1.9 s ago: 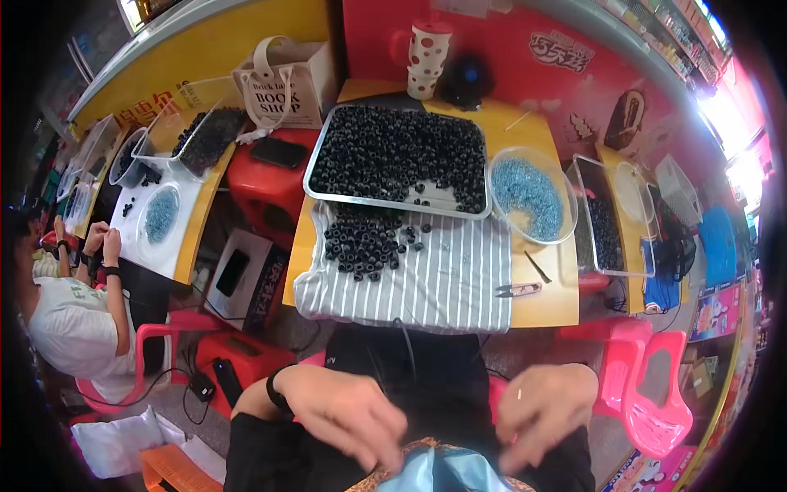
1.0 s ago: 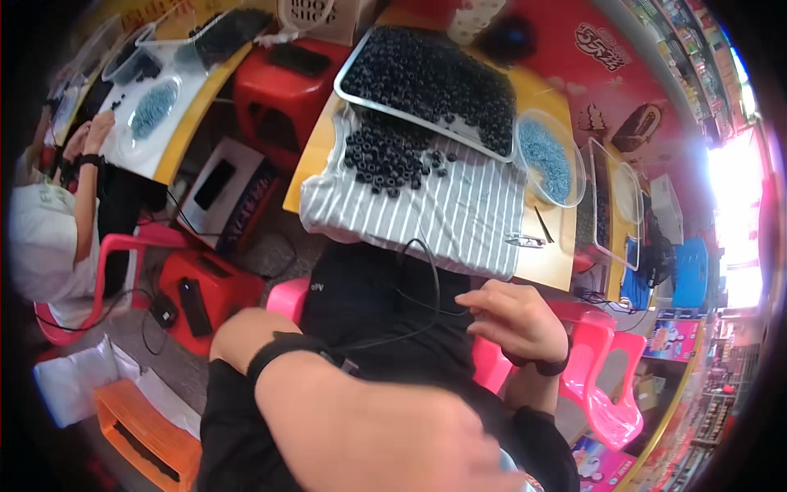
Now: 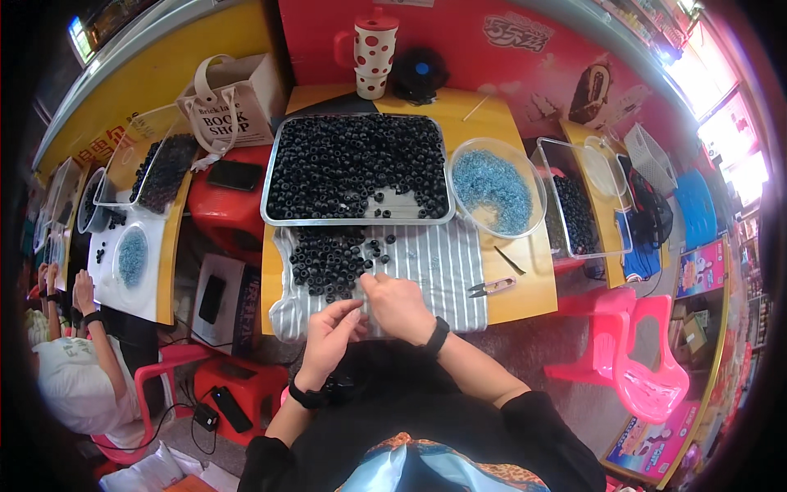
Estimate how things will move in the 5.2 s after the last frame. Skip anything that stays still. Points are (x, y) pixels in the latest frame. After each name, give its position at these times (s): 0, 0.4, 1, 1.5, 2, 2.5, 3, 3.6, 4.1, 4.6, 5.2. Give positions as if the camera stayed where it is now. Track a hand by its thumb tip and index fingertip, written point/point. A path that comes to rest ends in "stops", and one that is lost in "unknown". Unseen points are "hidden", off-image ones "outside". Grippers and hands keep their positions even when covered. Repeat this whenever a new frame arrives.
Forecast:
small black plastic ring: hidden (396, 312) (392, 306) (392, 307) (389, 309) (385, 317) (388, 315) (384, 309) (386, 316) (390, 317) (384, 326)
left hand: (355, 313)/(362, 303) (385, 313)/(395, 304) (384, 308)/(390, 296) (386, 307)/(390, 298) (380, 315)/(385, 301) (378, 324)/(382, 310) (382, 320)/(386, 308) (376, 313)/(379, 300) (382, 317)/(384, 307) (384, 319)/(385, 309) (380, 328)/(380, 299)
right hand: (371, 297)/(371, 287) (396, 318)/(392, 302) (424, 292)/(426, 291) (410, 319)/(400, 304) (426, 278)/(422, 267) (410, 224)/(404, 219) (389, 218)/(385, 217) (405, 272)/(403, 269) (394, 322)/(395, 318) (398, 321)/(400, 320) (392, 333)/(387, 316)

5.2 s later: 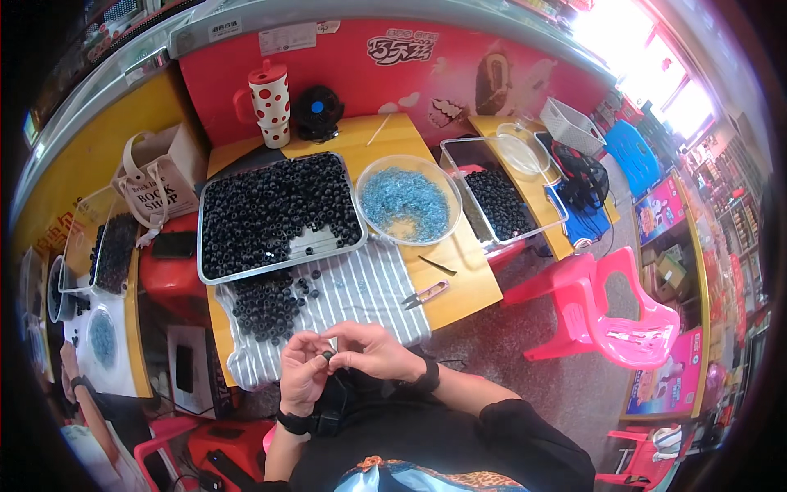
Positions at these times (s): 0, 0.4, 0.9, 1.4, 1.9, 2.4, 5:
left hand: (324, 357)/(317, 331) (328, 370)/(327, 327) (338, 350)/(343, 325) (332, 343)/(338, 329) (333, 342)/(341, 331) (325, 332)/(335, 321) (340, 347)/(342, 334)
right hand: (336, 360)/(326, 344) (335, 378)/(331, 372) (421, 287)/(421, 280) (372, 282)/(370, 271) (310, 253)/(314, 249) (334, 339)/(331, 330) (310, 237)/(317, 232)

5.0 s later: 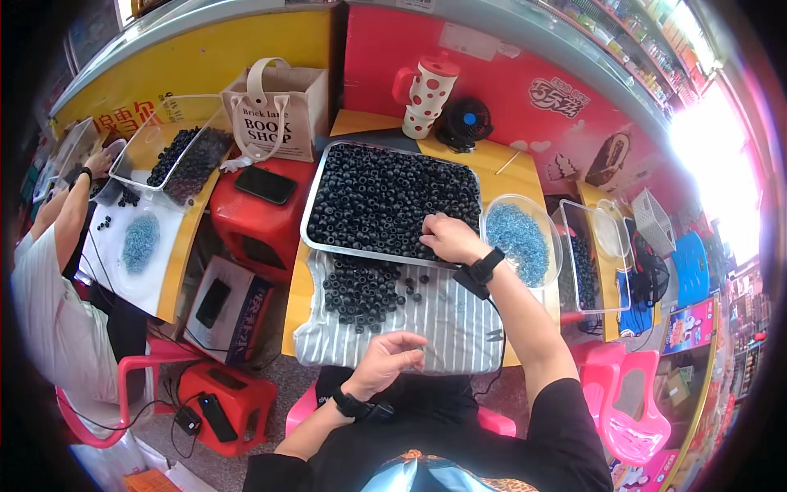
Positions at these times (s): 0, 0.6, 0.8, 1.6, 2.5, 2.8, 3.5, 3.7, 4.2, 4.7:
handful of black plastic rings: (428, 234) (419, 245) (426, 241) (422, 240) (439, 240) (417, 303) stops
left hand: (419, 354)/(425, 343) (416, 352)/(423, 341) (417, 351)/(425, 339) (438, 334)/(438, 315) (422, 347)/(426, 329) (422, 352)/(423, 342) (411, 350)/(416, 341) stops
right hand: (423, 238)/(429, 236) (401, 251)/(415, 251) (411, 249)/(419, 249) (415, 246)/(420, 245) (418, 249)/(431, 244) (410, 310)/(419, 296) (440, 334)/(439, 330) (422, 326)/(422, 321) (420, 326)/(423, 320) (469, 316)/(468, 311)

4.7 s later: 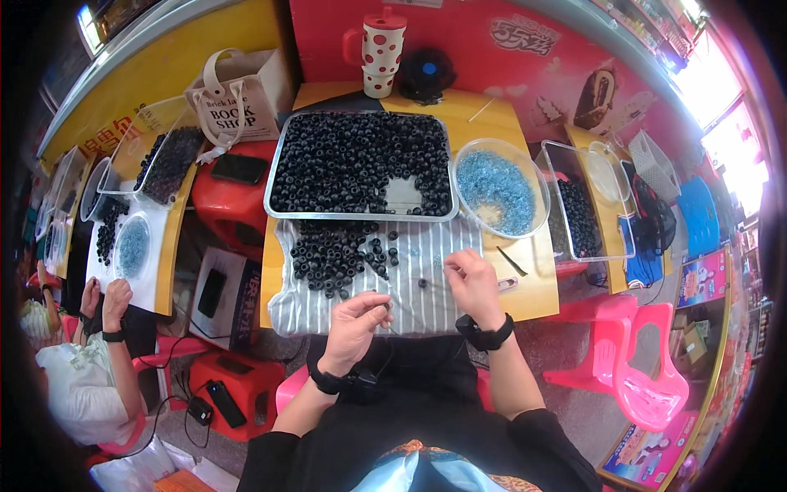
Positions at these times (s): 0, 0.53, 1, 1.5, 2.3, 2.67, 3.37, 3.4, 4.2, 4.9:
small black plastic ring: (391, 313) (394, 317) (393, 329) (372, 315) (384, 316) (387, 322) (387, 335) (388, 336) hidden hidden
small black plastic ring: (422, 283) (422, 283) (422, 283) (422, 283) (422, 283) (422, 283) (422, 283) (422, 283) (422, 283) (408, 311)
left hand: (382, 312)/(386, 299) (387, 318)/(391, 308) (388, 329)/(392, 322) (364, 322)/(371, 305) (377, 320)/(381, 306) (379, 323)/(382, 306) (384, 334)/(390, 301) (384, 336)/(391, 302) (398, 320)/(409, 304) (399, 311)/(406, 301)
right hand: (448, 273)/(446, 267) (425, 295)/(428, 291) (397, 333)/(402, 330) (395, 299)/(395, 295) (392, 322)/(391, 319) (395, 327)/(396, 326) (391, 342)/(383, 325) (391, 344)/(382, 328) (561, 245)/(567, 235) (413, 315)/(411, 307)

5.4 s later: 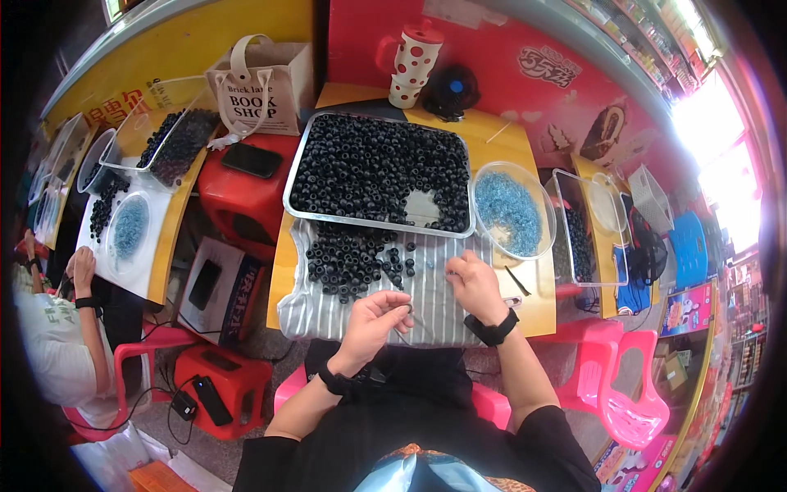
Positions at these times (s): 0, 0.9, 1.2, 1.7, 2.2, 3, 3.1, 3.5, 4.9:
small black plastic ring: (408, 309) hidden hidden (437, 307) (422, 309) (400, 311) (398, 311) (397, 310) (402, 326)
left hand: (406, 308)/(411, 300) (433, 306)/(439, 299) (432, 304)/(436, 299) (429, 304)/(431, 300) (430, 305)/(433, 301) (419, 286)/(423, 280) (398, 283)/(402, 276) (395, 317)/(398, 308) (397, 328)/(402, 318)
right hand: (453, 277)/(452, 271) (440, 306)/(439, 301) (439, 306)/(437, 300) (440, 304)/(439, 300) (440, 305)/(439, 303) (453, 306)/(453, 305) (451, 311)/(449, 308) (443, 314)/(443, 309) (409, 326)/(409, 323)

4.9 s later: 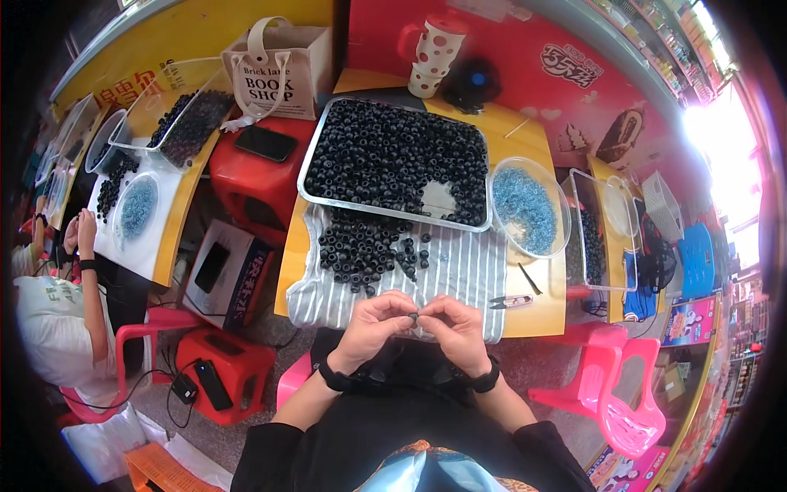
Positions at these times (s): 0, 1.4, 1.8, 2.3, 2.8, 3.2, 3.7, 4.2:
small black plastic ring: (414, 319) (400, 301) (426, 307) (422, 304) (418, 302) (418, 301) (426, 311) (427, 326)
small black plastic ring: hidden hidden hidden hidden (445, 296) (439, 303) (429, 312) (428, 327)
left hand: (409, 321)/(415, 311) (392, 303)/(401, 289) (416, 307)/(426, 295) (422, 310)/(431, 299) (410, 304)/(419, 292) (410, 302)/(417, 293) (418, 311)/(423, 300) (422, 322)/(431, 302)
right hand: (421, 319)/(421, 316) (422, 289)/(426, 284) (434, 311)/(434, 303) (436, 321)/(433, 304) (451, 307)/(454, 297) (439, 306)/(440, 298) (435, 318)/(435, 313) (431, 334)/(427, 316)

